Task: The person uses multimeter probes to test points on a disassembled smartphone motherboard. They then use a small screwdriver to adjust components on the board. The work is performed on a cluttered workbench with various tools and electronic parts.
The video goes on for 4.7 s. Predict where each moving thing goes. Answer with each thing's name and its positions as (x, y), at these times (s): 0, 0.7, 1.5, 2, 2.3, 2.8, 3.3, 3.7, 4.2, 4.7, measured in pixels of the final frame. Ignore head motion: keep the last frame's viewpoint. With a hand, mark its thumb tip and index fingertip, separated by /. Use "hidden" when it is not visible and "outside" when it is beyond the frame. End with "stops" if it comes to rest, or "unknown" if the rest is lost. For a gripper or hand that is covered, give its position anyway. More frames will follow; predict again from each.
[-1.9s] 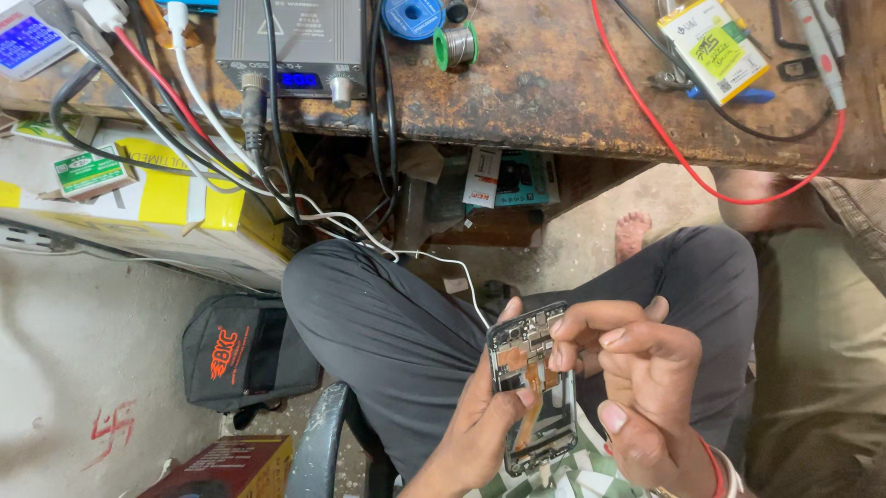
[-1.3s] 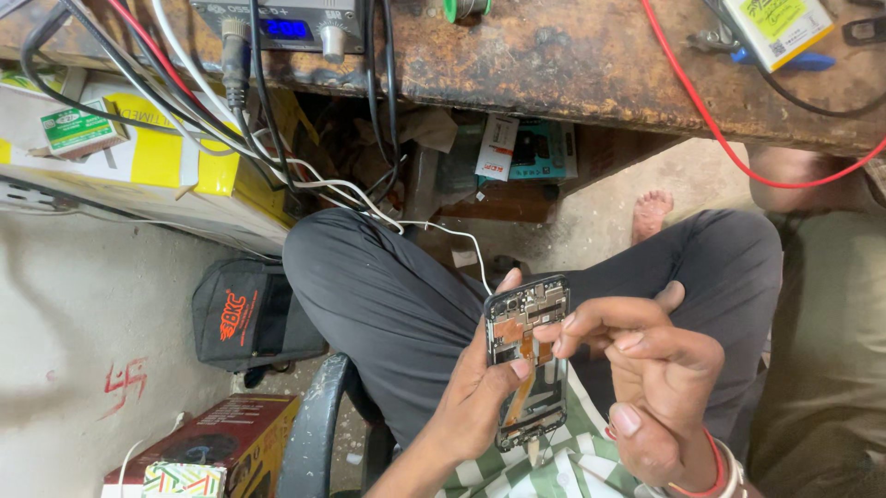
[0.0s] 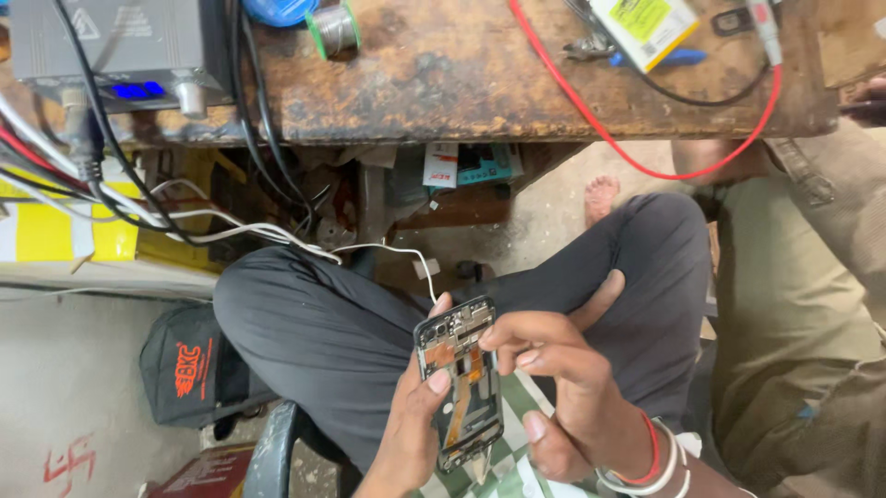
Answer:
disassembled smartphone: (461, 383) (458, 379) (455, 381) (456, 385) (453, 385) (433, 374) (417, 373) (431, 358) (422, 354) (420, 383)
left hand: (439, 374)/(444, 305) (435, 367)/(438, 300) (426, 369)/(439, 295) (431, 372)/(444, 299) (432, 370)/(438, 299) (417, 358)/(424, 297) (429, 371)/(449, 341) (439, 360)/(450, 317) (438, 364)/(440, 310) (439, 373)/(433, 334)
right hand: (535, 403)/(536, 356) (527, 403)/(526, 360) (542, 386)/(552, 331) (526, 394)/(532, 344) (531, 388)/(529, 326) (463, 398)/(466, 385) (457, 429)/(458, 411) (496, 116)/(489, 87) outside outside

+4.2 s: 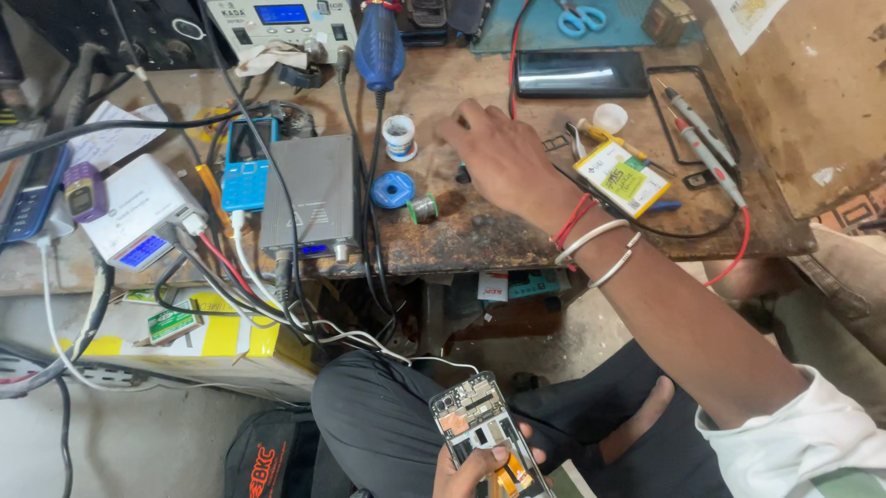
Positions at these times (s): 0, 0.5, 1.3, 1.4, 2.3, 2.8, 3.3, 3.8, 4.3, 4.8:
disassembled smartphone: (485, 443) (484, 474) (502, 452) (505, 452) (499, 453) (498, 449) (493, 453) (492, 459) stops
black and teal screwdriver: (462, 166) (500, 177) (577, 415) (576, 415) (556, 414) (545, 421) (533, 407) (505, 398) (503, 410) (503, 402)
left hand: (498, 450)/(498, 405) (500, 463)/(494, 430) (516, 447)/(514, 414) (517, 449)/(516, 416) (512, 450)/(510, 417) (513, 448)/(488, 395) (506, 447)/(500, 419) (504, 452)/(503, 422) (505, 449)/(506, 427) (508, 456)/(509, 427)
right hand: (472, 156)/(443, 142) (500, 191)/(500, 166) (590, 426)/(611, 405) (587, 428)/(608, 406) (576, 423)/(593, 397) (553, 426)/(564, 413) (543, 412)/(549, 388) (524, 416)/(545, 382) (511, 423)/(538, 400) (521, 415)/(543, 385)

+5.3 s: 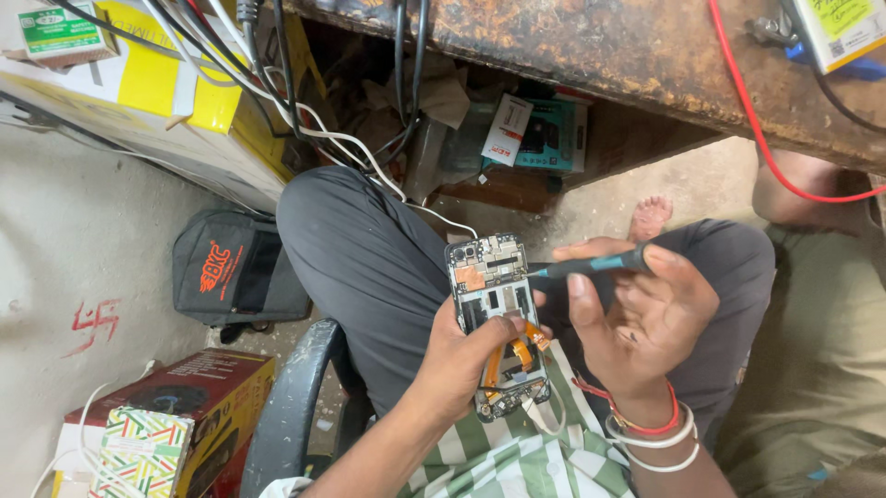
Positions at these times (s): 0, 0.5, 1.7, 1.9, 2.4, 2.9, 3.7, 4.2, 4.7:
black and teal screwdriver: (584, 266) (585, 277) (598, 267) (597, 268) (608, 265) (606, 274) (582, 268) outside (694, 237)
right hand: (572, 286)/(647, 258) (565, 285)/(644, 267) (581, 284)/(662, 259) (578, 281)/(664, 257) (588, 281)/(680, 250) (570, 295)/(670, 216) (557, 279)/(655, 182) outside (673, 230)/(711, 203)

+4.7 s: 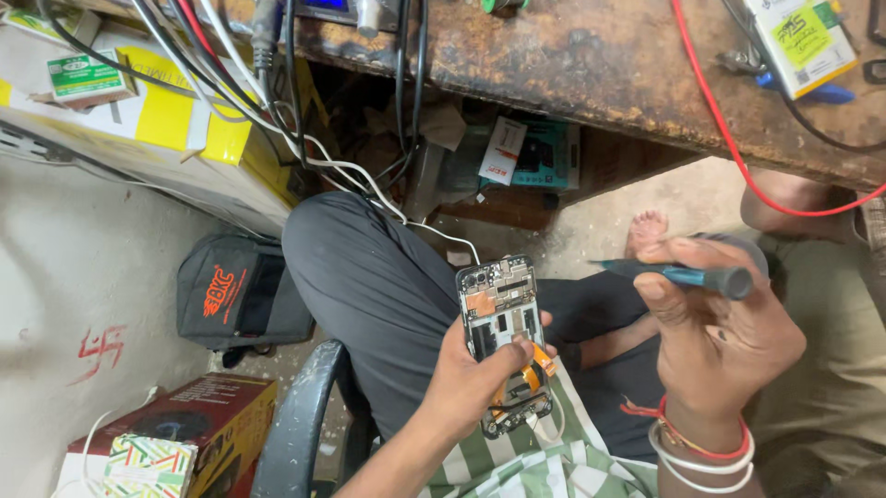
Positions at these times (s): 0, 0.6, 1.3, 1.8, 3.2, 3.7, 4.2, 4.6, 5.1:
disassembled smartphone: (505, 346) (508, 346) (507, 346) (502, 328) (507, 330) (508, 328) (502, 316) (495, 320) (493, 320)
black and teal screwdriver: (673, 274) (611, 274) (609, 281) (590, 289) (600, 296) (596, 295) (596, 296) (590, 303) (590, 318)
left hand: (524, 344)/(525, 307) (527, 347)/(527, 306) (527, 348)/(527, 308) (518, 345)/(507, 266) (521, 352)/(515, 271) (524, 354)/(518, 277) (516, 332)/(509, 256) (504, 329)/(504, 268) (507, 333)/(509, 259)
right hand: (653, 268)/(686, 242) (602, 284)/(640, 245) (594, 292)/(646, 243) (590, 300)/(603, 280) (587, 305)/(608, 279) (586, 304)/(602, 283) (597, 297)/(603, 284) (587, 307)/(596, 295) (586, 314)/(593, 303)

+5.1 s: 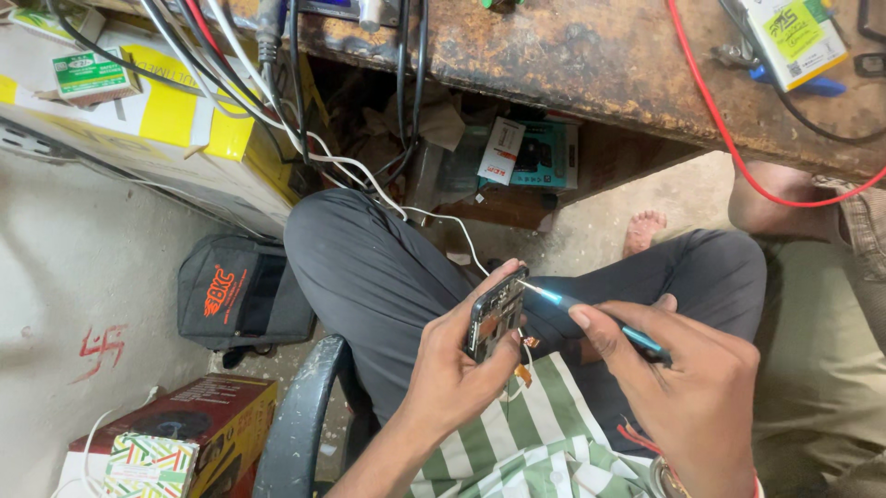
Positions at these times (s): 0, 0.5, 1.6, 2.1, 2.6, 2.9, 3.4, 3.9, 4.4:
disassembled smartphone: (497, 321) (496, 320) (483, 322) (487, 331) (490, 333) (493, 337) (491, 339) (485, 349) (493, 330)
black and teal screwdriver: (595, 320) (596, 321) (577, 314) (574, 302) (573, 298) (581, 299) (577, 301) (573, 305) (606, 309)
left hand: (510, 335)/(513, 259) (506, 345)/(515, 264) (493, 347)/(500, 267) (495, 337)/(496, 261) (501, 341)/(501, 261) (504, 341)/(503, 264) (501, 343)/(500, 266) (497, 347)/(494, 274) (500, 330)/(499, 275)
right hand: (592, 315)/(599, 304) (588, 320)/(607, 305) (570, 322)/(589, 302) (560, 316)/(589, 298) (564, 309)/(590, 292) (566, 310)/(597, 277) (563, 312)/(588, 264) (567, 316)/(592, 267) (587, 315)/(607, 278)

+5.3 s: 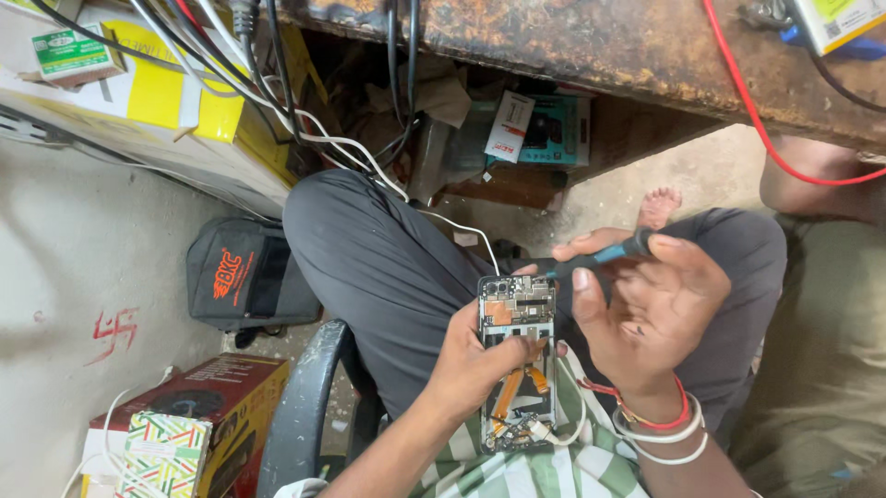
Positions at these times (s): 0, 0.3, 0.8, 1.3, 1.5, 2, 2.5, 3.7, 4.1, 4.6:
disassembled smartphone: (518, 361) (517, 356) (517, 355) (522, 355) (514, 351) (509, 341) (514, 342) (506, 341) (526, 362) (523, 361)
black and teal screwdriver: (598, 256) (610, 258) (597, 274) (572, 279) (623, 251) (838, 22) (586, 302) (580, 299) (584, 314) (579, 301)
left hand: (528, 342)/(536, 272) (527, 339)/(535, 269) (531, 344)/(537, 270) (539, 353)/(546, 281) (528, 340)/(533, 270) (519, 324)/(521, 255) (489, 316)/(525, 248) (500, 325)/(502, 233) (520, 348)/(529, 264) (508, 329)/(521, 260)
right hand: (577, 280)/(658, 248) (581, 281)/(669, 242) (563, 298)/(643, 218) (551, 298)/(616, 216) (586, 248)/(681, 175) (764, 29)/outside (583, 305)/(595, 284) (570, 309)/(603, 265) (583, 322)/(603, 290) (570, 300)/(593, 259)

